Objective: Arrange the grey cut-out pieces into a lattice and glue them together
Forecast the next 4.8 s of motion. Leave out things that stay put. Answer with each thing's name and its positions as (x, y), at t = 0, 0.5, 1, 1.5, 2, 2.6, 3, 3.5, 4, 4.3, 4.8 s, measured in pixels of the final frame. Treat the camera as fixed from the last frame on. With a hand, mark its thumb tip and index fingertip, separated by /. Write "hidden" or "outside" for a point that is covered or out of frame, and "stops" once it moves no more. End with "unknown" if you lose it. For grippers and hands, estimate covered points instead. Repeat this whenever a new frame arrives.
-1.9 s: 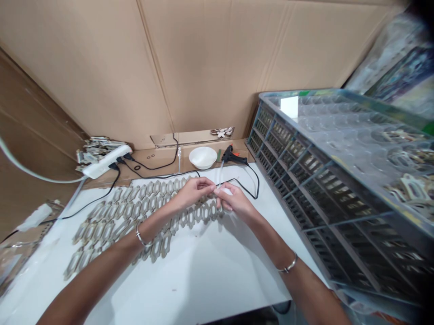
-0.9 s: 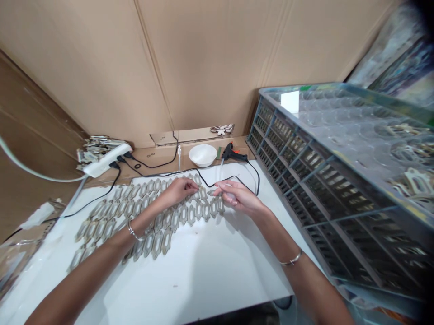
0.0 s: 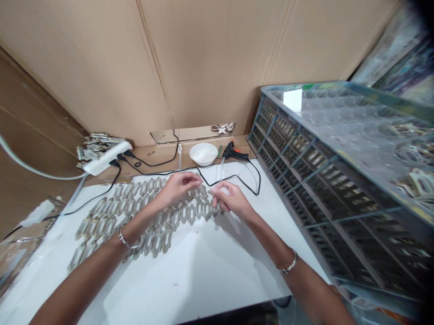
small bunch of translucent white bits: (224, 191) (224, 192) (223, 193) (217, 199) (222, 202) (225, 201) (222, 194) (216, 209) hidden hidden hidden
left hand: (203, 184)/(202, 184) (191, 189)/(191, 190) (197, 189)/(195, 184) (209, 194)/(206, 196) (183, 189)/(181, 188) (186, 192)/(184, 192) (195, 189)/(194, 189) (193, 195)/(190, 196) (174, 191)/(171, 189) (177, 195)/(175, 195) (179, 197)/(177, 196)
right hand: (212, 189)/(217, 193) (211, 190)/(217, 194) (209, 193)/(217, 197) (203, 201)/(211, 203) (214, 194)/(211, 193) (215, 190)/(216, 192) (210, 192)/(216, 196) (206, 200)/(203, 207) (206, 198)/(209, 202) stops

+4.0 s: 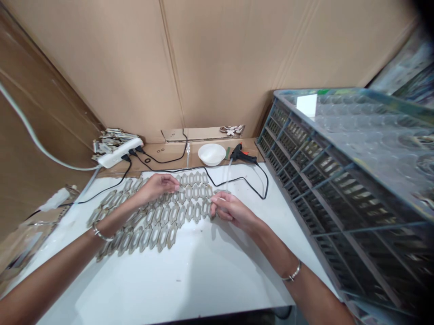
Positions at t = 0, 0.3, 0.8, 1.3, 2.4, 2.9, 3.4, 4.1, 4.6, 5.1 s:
left hand: (182, 188)/(178, 187) (184, 193)/(181, 192) (186, 194)/(183, 194) (187, 196)/(186, 192) (178, 187)/(174, 186) (176, 192)/(174, 192) (175, 192)/(174, 193) (201, 215)/(201, 213) (200, 221)/(197, 218) (194, 225)/(196, 229)
right hand: (213, 198)/(215, 202) (213, 197)/(217, 201) (213, 198)/(217, 201) (213, 198)/(217, 202) (201, 209)/(209, 214) (200, 209)/(209, 214) (202, 208)/(211, 214) (202, 206)/(210, 214) (197, 212)/(205, 228) (192, 219)/(205, 241)

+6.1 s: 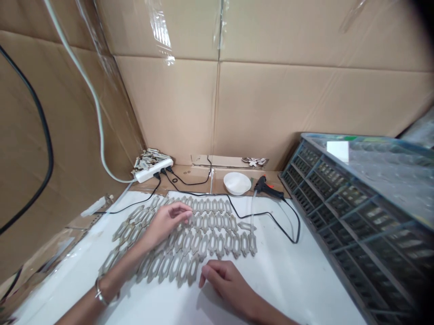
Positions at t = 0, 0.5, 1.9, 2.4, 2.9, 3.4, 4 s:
small bunch of translucent white bits: hidden hidden (209, 225) (198, 229) hidden hidden hidden
left hand: (194, 214)/(192, 214) (192, 215)/(191, 216) (200, 217)/(203, 218) (194, 223)/(195, 226) (189, 213)/(188, 217) (185, 210)/(186, 211) (186, 212)/(187, 212)
right hand: (201, 267)/(199, 289) (199, 268)/(200, 292) (211, 206)/(201, 214) (195, 211)/(190, 216) (192, 216)/(192, 225) (181, 239)/(180, 250) (182, 238)/(181, 250)

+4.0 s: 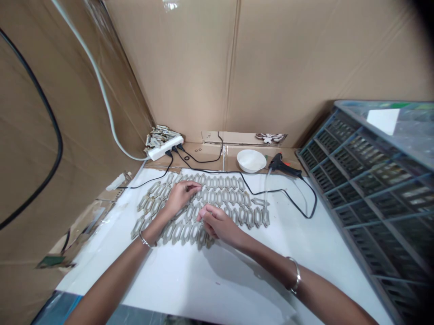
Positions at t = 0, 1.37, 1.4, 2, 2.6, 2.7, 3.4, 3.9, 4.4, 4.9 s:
left hand: (201, 188)/(201, 188) (209, 195)/(208, 200) (209, 196)/(209, 200) (208, 197)/(208, 195) (193, 186)/(193, 185) (193, 188)/(193, 187) (193, 190)/(195, 189) (213, 200)/(213, 204) (211, 200)/(210, 204) (207, 195)/(206, 198)
right hand: (200, 211)/(200, 221) (209, 199)/(215, 206) (210, 199)/(215, 206) (211, 196)/(210, 206) (212, 195)/(212, 205) (212, 195)/(212, 206) (213, 195)/(213, 205) (213, 196)/(216, 199) (212, 197)/(214, 200) (210, 198)/(215, 204)

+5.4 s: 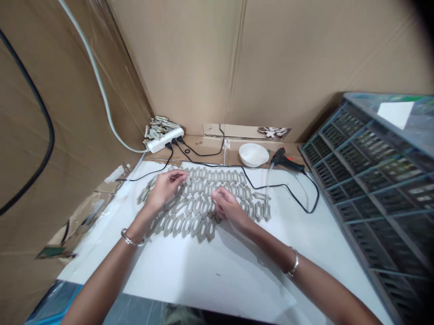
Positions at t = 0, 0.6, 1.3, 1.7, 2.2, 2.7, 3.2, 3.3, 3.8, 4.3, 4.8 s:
left hand: (190, 177)/(188, 177) (188, 185)/(187, 186) (193, 187)/(192, 182) (220, 207)/(219, 204) (218, 208)/(217, 211) (213, 199)/(212, 201) (195, 185)/(195, 185) (183, 179)/(185, 180) (179, 183)/(182, 186) (180, 184)/(182, 186) (181, 187)/(183, 184)

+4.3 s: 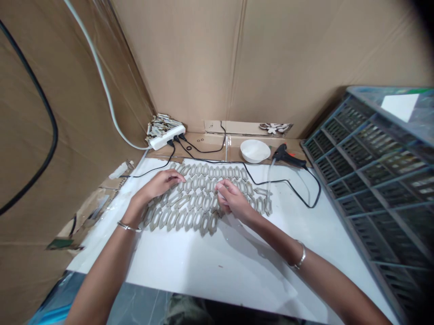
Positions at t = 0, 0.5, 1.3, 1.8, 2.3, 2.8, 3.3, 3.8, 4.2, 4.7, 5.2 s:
small bunch of translucent white bits: hidden hidden (219, 193) (221, 193) (222, 192) (222, 191) (224, 192) (222, 194) (223, 195) (224, 198) (225, 200)
left hand: (182, 180)/(184, 182) (184, 182)/(185, 180) (208, 190)/(212, 188) (211, 189)/(207, 191) (182, 171)/(181, 172) (177, 176)/(179, 177) (178, 178)/(179, 177) (201, 185)/(202, 186) (206, 192)/(206, 200) (207, 192)/(208, 194) (178, 170)/(180, 169)
right hand: (216, 183)/(218, 189) (217, 183)/(218, 189) (216, 194)/(212, 186) (209, 192)/(214, 195) (212, 189)/(216, 193) (212, 188)/(217, 192) (213, 187)/(217, 191) (210, 192)/(216, 197) (207, 197)/(216, 201) (207, 195)/(214, 199) (218, 189)/(214, 194)

